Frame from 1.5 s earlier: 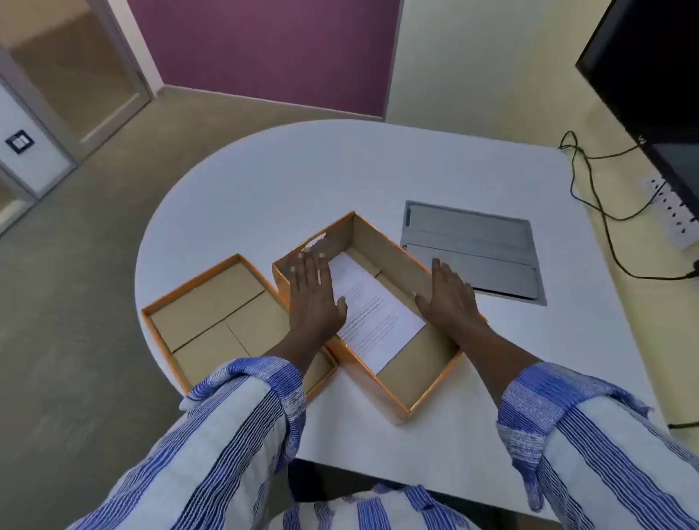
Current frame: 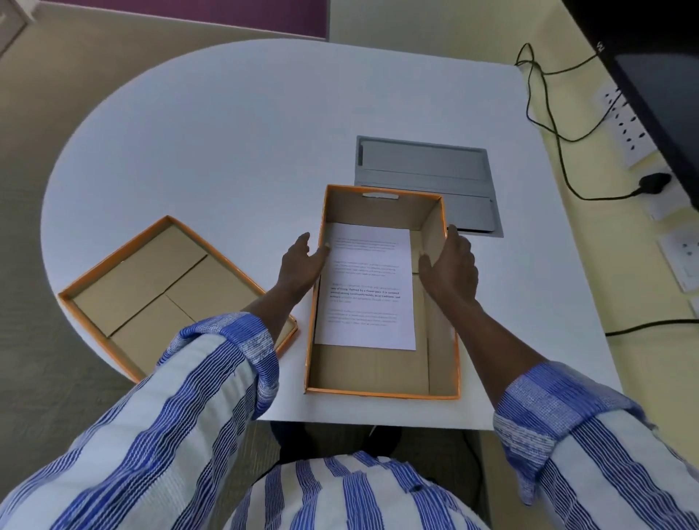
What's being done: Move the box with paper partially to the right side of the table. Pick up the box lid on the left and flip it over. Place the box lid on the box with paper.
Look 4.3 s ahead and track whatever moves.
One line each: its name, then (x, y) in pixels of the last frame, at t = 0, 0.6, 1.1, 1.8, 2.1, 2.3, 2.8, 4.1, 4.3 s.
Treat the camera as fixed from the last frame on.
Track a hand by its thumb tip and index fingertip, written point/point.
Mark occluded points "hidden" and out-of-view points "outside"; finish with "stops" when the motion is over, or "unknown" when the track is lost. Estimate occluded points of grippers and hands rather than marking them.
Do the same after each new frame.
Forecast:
orange cardboard box with paper: (382, 293) (357, 288) stops
orange box lid: (169, 297) (169, 297) (162, 326) (185, 223) (225, 219) (268, 225) (383, 223) (393, 277) (392, 293)
left hand: (326, 243)/(307, 233) (158, 286)/(144, 283) (131, 353)/(116, 355) (116, 181)/(171, 199) (197, 186)/(208, 210) (219, 208)/(230, 235) (315, 200)/(309, 217) (337, 290)/(320, 286) (337, 306)/(319, 300)
right hand: (422, 256)/(453, 230) (218, 280)/(220, 233) (235, 323)/(249, 281) (178, 226)/(189, 231) (248, 183)/(250, 193) (312, 173)/(307, 179) (455, 207)/(440, 221) (445, 310)/(445, 314) (444, 329)/(449, 328)

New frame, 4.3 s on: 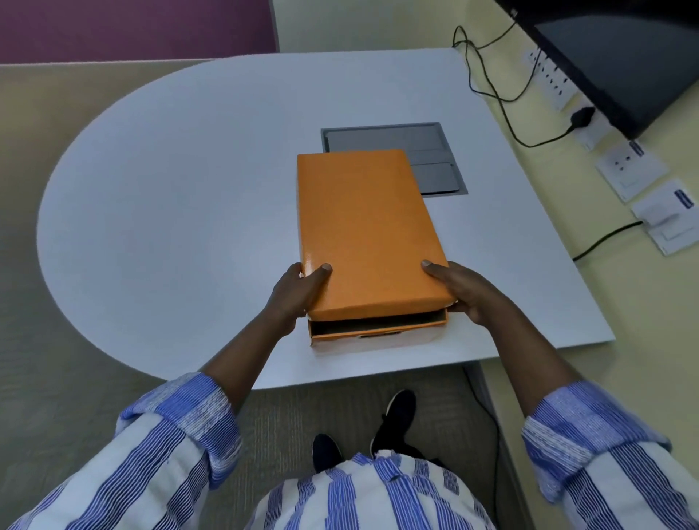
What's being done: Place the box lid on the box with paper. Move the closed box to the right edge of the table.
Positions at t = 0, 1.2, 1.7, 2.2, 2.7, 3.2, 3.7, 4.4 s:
orange cardboard box with paper: (378, 328) (378, 328) (378, 328) (378, 328) (378, 328) (375, 284) (394, 275) (496, 274)
orange box lid: (369, 233) (367, 247) (369, 248) (365, 253) (371, 254) (368, 250) (407, 244) (550, 239)
left hand: (326, 261)/(310, 266) (347, 306)/(312, 274) (357, 230)/(321, 200) (351, 185)/(321, 165) (350, 189)/(320, 164) (309, 208)/(322, 222) (352, 215)/(363, 228) (498, 212)/(483, 222)
right hand: (422, 262)/(429, 267) (407, 296)/(434, 271) (377, 230)/(401, 197) (366, 185)/(383, 158) (364, 185)/(383, 158) (404, 211)/(403, 230) (448, 203)/(443, 227) (530, 232)/(546, 204)

